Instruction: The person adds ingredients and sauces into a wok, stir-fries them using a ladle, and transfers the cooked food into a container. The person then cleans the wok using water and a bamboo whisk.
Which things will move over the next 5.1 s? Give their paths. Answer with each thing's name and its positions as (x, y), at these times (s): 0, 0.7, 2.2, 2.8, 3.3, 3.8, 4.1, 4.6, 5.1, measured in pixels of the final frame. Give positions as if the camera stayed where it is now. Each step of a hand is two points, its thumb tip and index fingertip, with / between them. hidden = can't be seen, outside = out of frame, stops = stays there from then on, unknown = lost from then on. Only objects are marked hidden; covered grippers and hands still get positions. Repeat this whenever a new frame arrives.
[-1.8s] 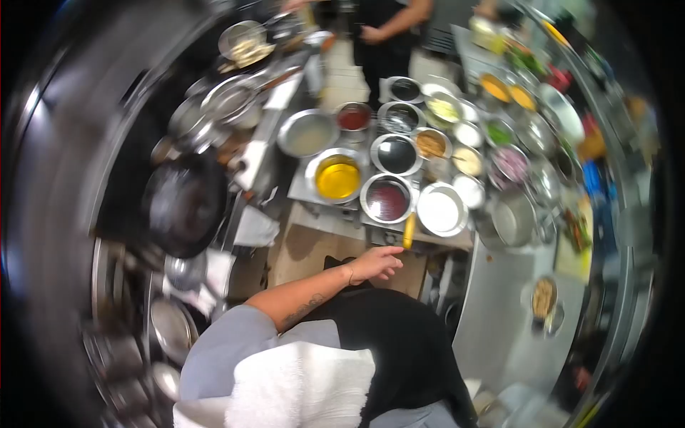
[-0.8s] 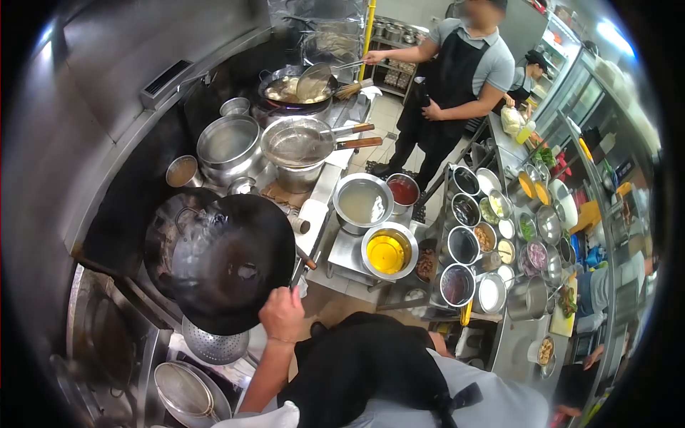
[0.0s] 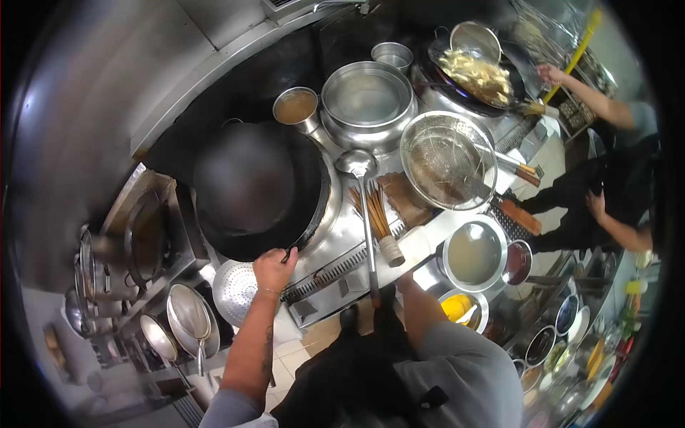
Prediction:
long steel ladle with wooden handle tip: (366, 219) (377, 218) (444, 368) (447, 341) (368, 191) (373, 260) (378, 253) stops
right hand: (386, 263)/(388, 253) (380, 273)/(384, 280) (431, 393)/(450, 383) (429, 407)/(445, 383) (378, 264)/(380, 236) (383, 378)/(385, 371) outside outside outside

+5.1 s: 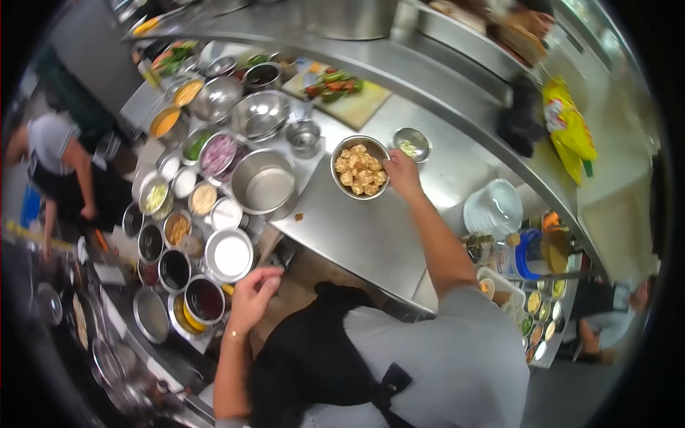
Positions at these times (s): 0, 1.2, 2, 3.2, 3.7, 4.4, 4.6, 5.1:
long steel ladle with wooden handle tip: (161, 397) (161, 397) (161, 397) (161, 397) (159, 403) outside outside (219, 314)
small steel bowl: (361, 168) (163, 317) (154, 291) (177, 376) outside outside outside (306, 302)
fried chicken pieces: (360, 170) (179, 318) (177, 293) (203, 365) outside outside stops
left hand: (276, 278)/(280, 270) (167, 338)/(172, 339) (160, 314)/(163, 316) (196, 393)/(195, 392) outside outside outside (289, 313)/(293, 314)
right hand: (384, 159)/(384, 154) (153, 205)/(144, 194) (154, 194)/(150, 195) (124, 308)/(123, 311) (179, 395)/(183, 390) outside outside (291, 336)/(285, 327)

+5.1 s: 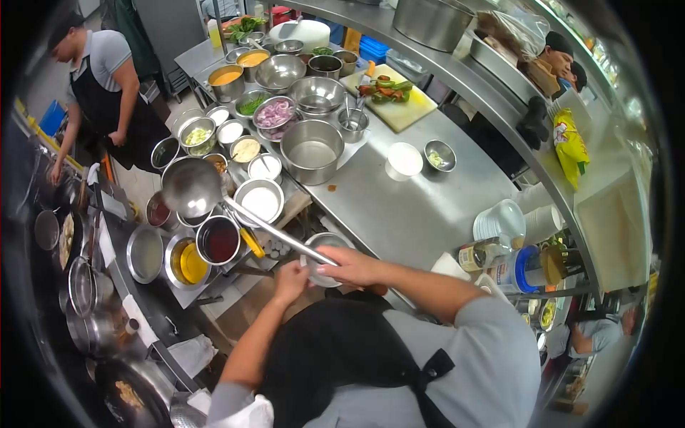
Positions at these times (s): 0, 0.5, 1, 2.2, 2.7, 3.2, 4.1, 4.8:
long steel ladle with wooden handle tip: (259, 225) (272, 189) (136, 230) (150, 222) (152, 215) (146, 214) (101, 389) (102, 394)
small steel bowl: (327, 258) (425, 206) stops
left hand: (306, 267)/(308, 271) (331, 289)/(330, 288) unknown
right hand: (319, 270)/(312, 264) (338, 241)/(327, 235) (160, 238)/(155, 220) (159, 230)/(163, 222) (160, 226)/(165, 213) (155, 220)/(158, 214) (111, 376)/(106, 371) (106, 379)/(102, 378)

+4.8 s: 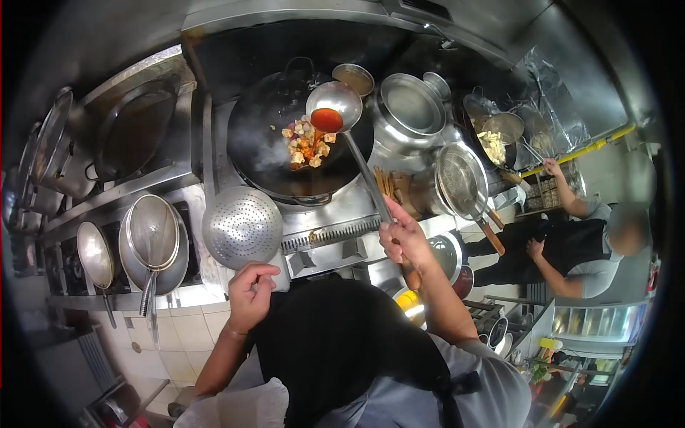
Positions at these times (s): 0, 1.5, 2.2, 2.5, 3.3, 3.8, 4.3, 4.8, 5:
long steel ladle with wooden handle tip: (362, 169) (352, 155) (334, 164) stops
left hand: (265, 273)/(274, 269) (309, 267)/(317, 267) (380, 326)/(382, 321) (395, 361)/(398, 357) (295, 350)/(295, 351) (310, 328)/(315, 326) (321, 344)/(324, 343) (323, 354)/(325, 353) (326, 356)/(329, 355)
right hand: (385, 224)/(382, 195) (374, 207)/(372, 186) (487, 388)/(492, 385) (492, 370)/(499, 364) (481, 356)/(481, 351) (431, 263)/(452, 245) (470, 393)/(472, 390) (464, 395)/(463, 393) (461, 394)/(460, 389)

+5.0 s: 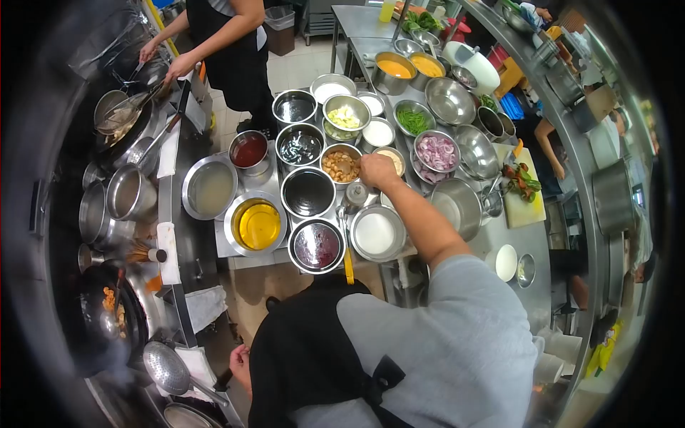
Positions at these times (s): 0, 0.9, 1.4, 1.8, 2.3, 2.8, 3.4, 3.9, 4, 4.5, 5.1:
small metal spoon: (351, 166) (253, 183) (94, 284) hidden hidden hidden hidden hidden hidden hidden hidden
folded black cloth: hidden hidden hidden hidden (604, 330) (604, 333) (328, 341) (161, 365) (148, 358) (131, 334) (131, 333)
left hand: (242, 347)/(244, 343) (233, 352)/(233, 347) (183, 353)/(183, 348) (176, 348)/(178, 344) (363, 329)/(371, 322) (615, 335)/(607, 315) (328, 334)/(334, 329) (146, 366)/(154, 361) (133, 360)/(142, 354) (117, 335)/(126, 331) (127, 335)/(129, 334)
right hand: (364, 168)/(359, 167) (277, 183)/(270, 178) (108, 283)/(103, 277) (283, 201)/(287, 191) (381, 326)/(390, 310) (450, 374)/(455, 365) (393, 359)/(390, 350) (119, 323)/(100, 319) (114, 302)/(97, 299) (123, 314)/(114, 309) (122, 293)/(111, 295)

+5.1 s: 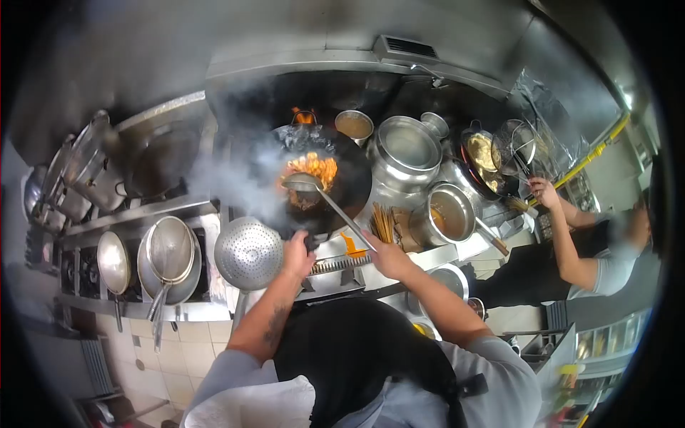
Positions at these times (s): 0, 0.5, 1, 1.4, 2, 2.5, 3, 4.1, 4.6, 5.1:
long steel ladle with wooden handle tip: (335, 209) (340, 212) (342, 214) (386, 171) (371, 127) (450, 113) (407, 163) (381, 237) (381, 371) outside
folded black cloth: (307, 238) (302, 237) (297, 237) (295, 233) (245, 306) (228, 295) (235, 298) (286, 299) (324, 395) outside
steel swivel faucet: (428, 74) (428, 74) (428, 74) (428, 74) (428, 74) (443, 82) (443, 86) hidden hidden hidden
left hand: (307, 237)/(309, 239) (298, 230)/(301, 237) (293, 228)/(296, 235) (296, 224)/(297, 227) (234, 284)/(249, 289) (211, 275)/(231, 280) (221, 278)/(242, 282) (299, 288)/(306, 297) (352, 401)/(350, 400) outside
right hand: (374, 253)/(366, 229) (382, 256)/(374, 230) (385, 256)/(376, 232) (411, 214)/(410, 185) (382, 153)/(378, 144) (462, 146)/(460, 125) (411, 167)/(414, 169) (375, 319)/(390, 298) outside outside

